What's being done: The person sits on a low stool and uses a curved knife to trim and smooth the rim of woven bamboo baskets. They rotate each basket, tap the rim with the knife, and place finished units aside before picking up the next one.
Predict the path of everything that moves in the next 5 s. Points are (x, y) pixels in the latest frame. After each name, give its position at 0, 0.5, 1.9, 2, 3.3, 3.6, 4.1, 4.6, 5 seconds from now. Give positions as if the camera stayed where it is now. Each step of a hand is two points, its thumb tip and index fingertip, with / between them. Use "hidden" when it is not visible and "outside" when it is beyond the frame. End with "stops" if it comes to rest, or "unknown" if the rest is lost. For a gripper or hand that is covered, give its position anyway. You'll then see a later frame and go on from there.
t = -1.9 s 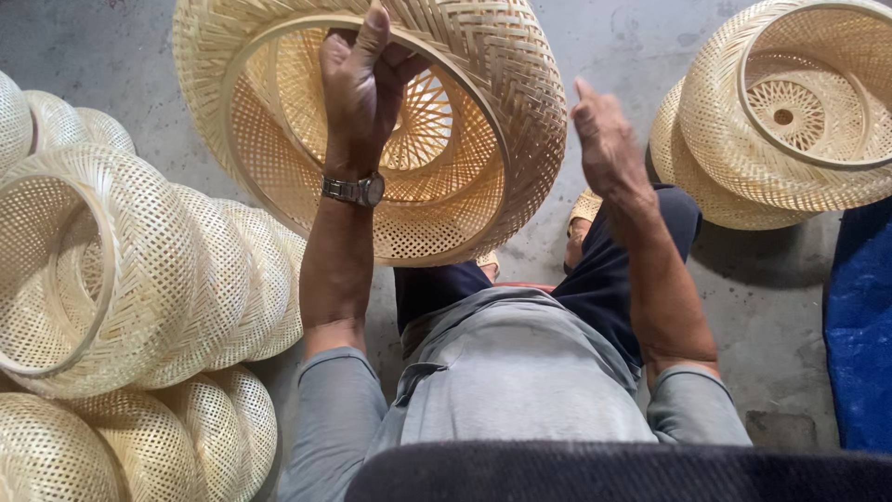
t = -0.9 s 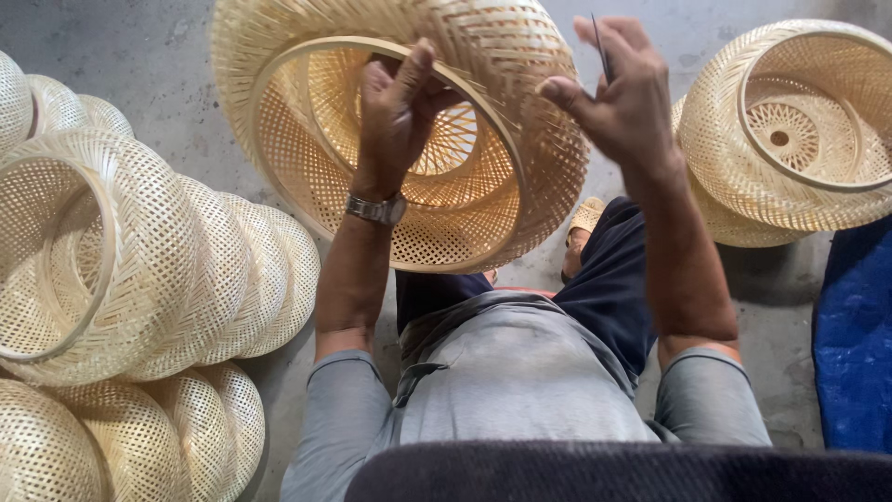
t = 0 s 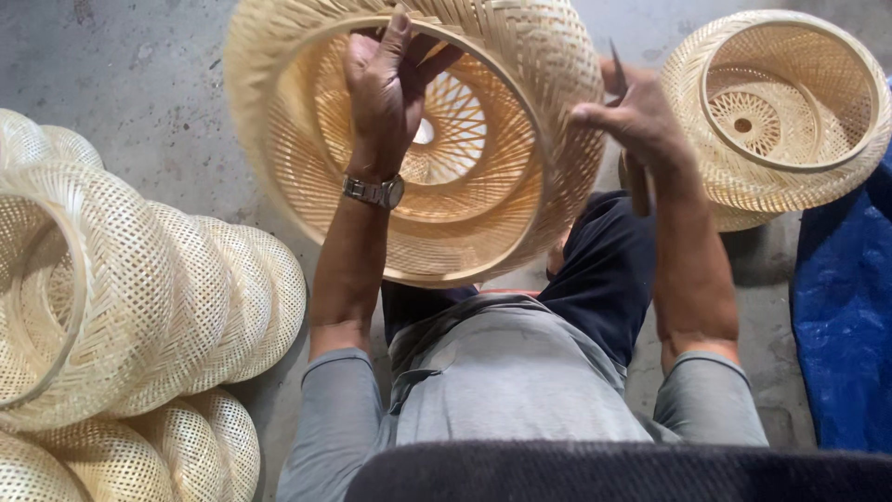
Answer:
large woven bamboo basket: (415, 128) (382, 131) (378, 136) (379, 136) (394, 136) stops
wooden-handled knife: (630, 132) (583, 119) hidden hidden (629, 143) (630, 156) (619, 140) (637, 124) (645, 122)
left hand: (395, 16)/(402, 31) (403, 39)/(408, 44) (409, 50)/(418, 49) (408, 49)/(415, 48) (397, 50)/(403, 48) (398, 49)/(404, 47) (392, 48)/(402, 42) (399, 48)/(411, 44) (398, 48)/(409, 43)
right hand: (568, 116)/(572, 82) (574, 126)/(583, 84) (526, 128)/(530, 77) (527, 128)/(528, 83) (553, 148)/(545, 71) (541, 146)/(523, 101) (556, 131)/(556, 62) (544, 143)/(518, 82) (554, 89)/(540, 58)

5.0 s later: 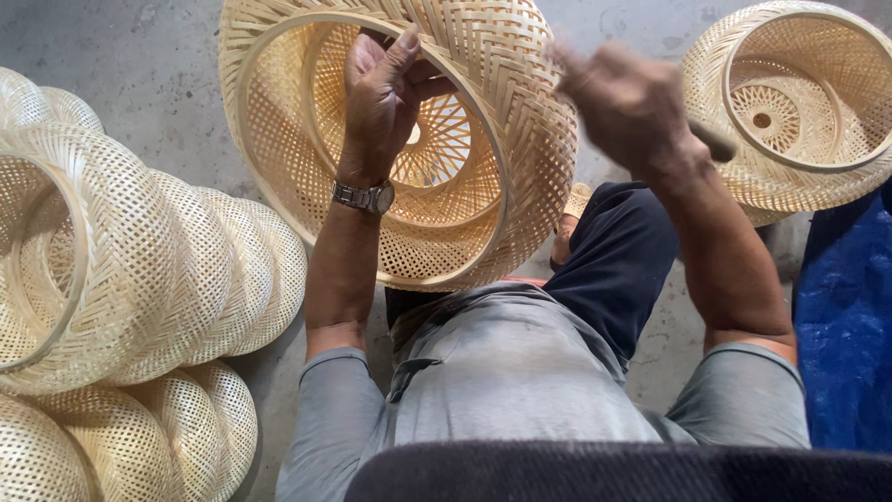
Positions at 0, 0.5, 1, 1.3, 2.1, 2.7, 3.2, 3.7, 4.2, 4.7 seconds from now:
large woven bamboo basket: (397, 123) (391, 122) (383, 122) (385, 121) (384, 125) (381, 125) (398, 130) (436, 125) (370, 106) (348, 115)
wooden-handled knife: (655, 117) (633, 144) (635, 144) (636, 89) hidden hidden hidden (625, 60) (590, 185) (554, 208)
left hand: (403, 32)/(415, 27) (405, 29)/(415, 27) (405, 30)/(413, 26) (399, 27)/(405, 25) (412, 34)/(420, 31) (415, 39)/(424, 35) (481, 60)/(477, 66) (308, 43)/(331, 31) (359, 5)/(358, 3) (365, 32)/(361, 27)
right hand: (563, 80)/(550, 46) (558, 131)/(558, 63) (545, 116)/(536, 81) (610, 58)/outside (586, 79)/(591, 34) (552, 117)/(547, 74) (571, 64)/outside (575, 70)/(582, 10) (545, 148)/(560, 88) (511, 175)/(520, 125)

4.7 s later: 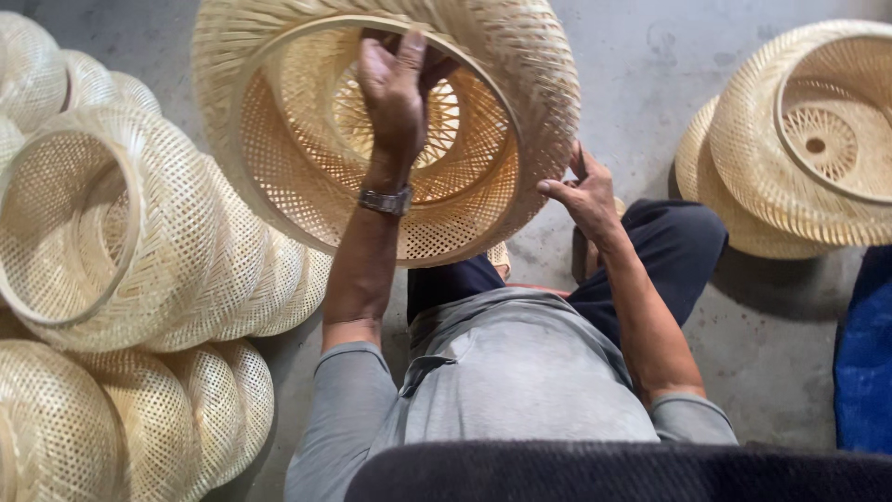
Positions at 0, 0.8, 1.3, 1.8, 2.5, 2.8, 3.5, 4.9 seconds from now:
large woven bamboo basket: (386, 112) (408, 112) (405, 113) (423, 114) (433, 110) (440, 110) stops
wooden-handled knife: (580, 223) (582, 227) (581, 244) (602, 197) (673, 33) (713, 38) (695, 57) hidden
left hand: (414, 32)/(410, 27) (475, 43)/(474, 49) (481, 51)/(481, 52) (526, 75)/(524, 81) (546, 93)/(549, 82) (551, 97)/(545, 106) (526, 96)/(525, 88) (533, 101)/(533, 77)
right hand: (539, 186)/(553, 137) (549, 196)/(557, 158) (585, 195)/(578, 191) (630, 92)/(643, 38) (531, 38)/outside outside (566, 47)/outside (594, 53)/outside

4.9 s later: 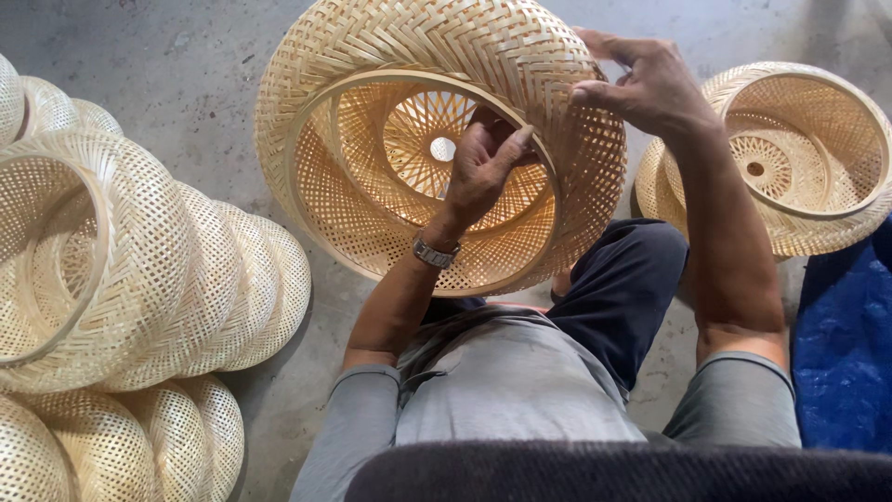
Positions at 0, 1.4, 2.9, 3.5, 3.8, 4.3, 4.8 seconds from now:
large woven bamboo basket: (439, 141) (404, 129) (398, 143) (394, 137) (389, 141) (395, 141) (417, 138)
wooden-handled knife: hidden (627, 154) (665, 99) (603, 118) (573, 127) (660, 149) hidden
left hand: (520, 132)/(519, 112) (403, 52)/(404, 62) (412, 70)/(422, 74) (430, 71)/(424, 84) (432, 76)/(427, 89) (426, 77)/(421, 88) (416, 104)/(433, 104)
right hand: (572, 92)/(578, 36) (547, 135)/(545, 82) (651, 67)/(662, 31) (582, 115)/(590, 78) (552, 117)/(560, 73) (621, 81)/(621, 52) (567, 126)/(577, 53)

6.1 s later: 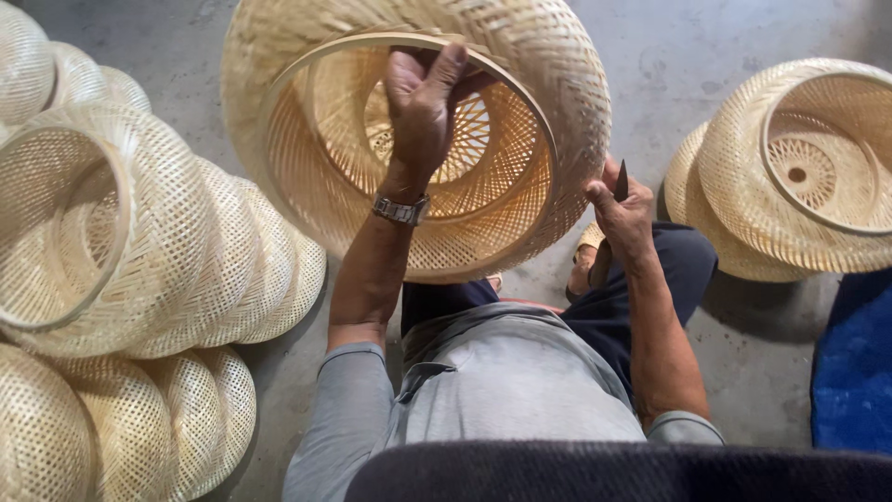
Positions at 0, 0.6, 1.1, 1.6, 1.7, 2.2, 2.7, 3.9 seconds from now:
large woven bamboo basket: (417, 125) (422, 112) (433, 104) (464, 69) (471, 67) (531, 107) (553, 138) (546, 135)
wooden-handled knife: (610, 226) (594, 235) (597, 240) (586, 256) (583, 253) (712, 195) (697, 220) (677, 165)
left hand: (449, 48)/(447, 52) (468, 36)/(469, 47) (484, 20)/(481, 19) outside outside (517, 39)/(549, 30) (561, 81)/(597, 93) (613, 136)/(628, 144)
right hand: (588, 184)/(591, 154) (575, 192)/(580, 160) (579, 197)/(587, 165) (560, 209)/(566, 183) (558, 215)/(561, 192) (712, 148)/(699, 157) (656, 182)/(691, 139) (607, 144)/(616, 126)

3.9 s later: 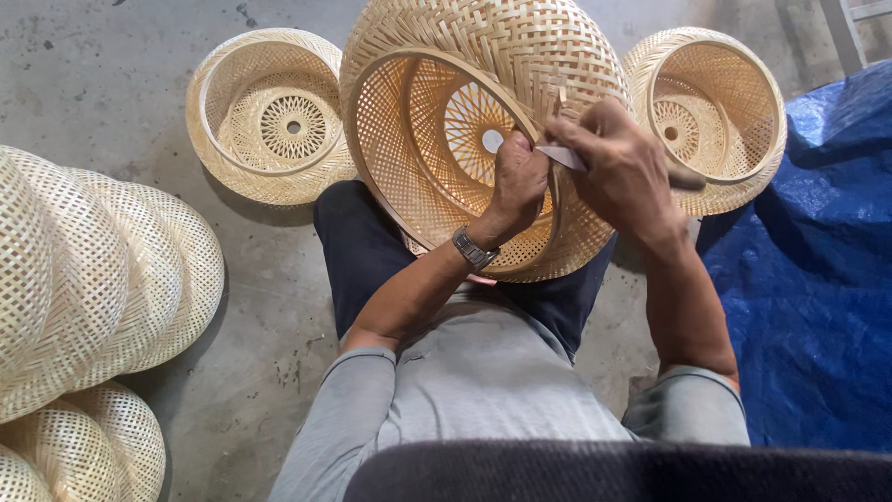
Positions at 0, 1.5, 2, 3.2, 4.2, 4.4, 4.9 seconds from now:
large woven bamboo basket: (485, 134) (484, 138) (485, 135) (373, 84) (334, 100) stops
wooden-handled knife: (620, 165) (679, 154) (674, 126) (590, 148) (566, 107) (560, 107) (606, 117)
left hand: (553, 134)/(566, 141) (544, 127)/(560, 135) (541, 126)/(552, 146) (469, 62)/(476, 43) (441, 85)/(443, 56) (443, 87)/(445, 61) (432, 84)/(434, 59)
right hand: (553, 145)/(559, 126) (594, 92)/(586, 70) (614, 74)/(628, 38) (558, 136)/(554, 69) (474, 111)/(492, 22) (476, 117)/(496, 38) (535, 94)/(543, 17)

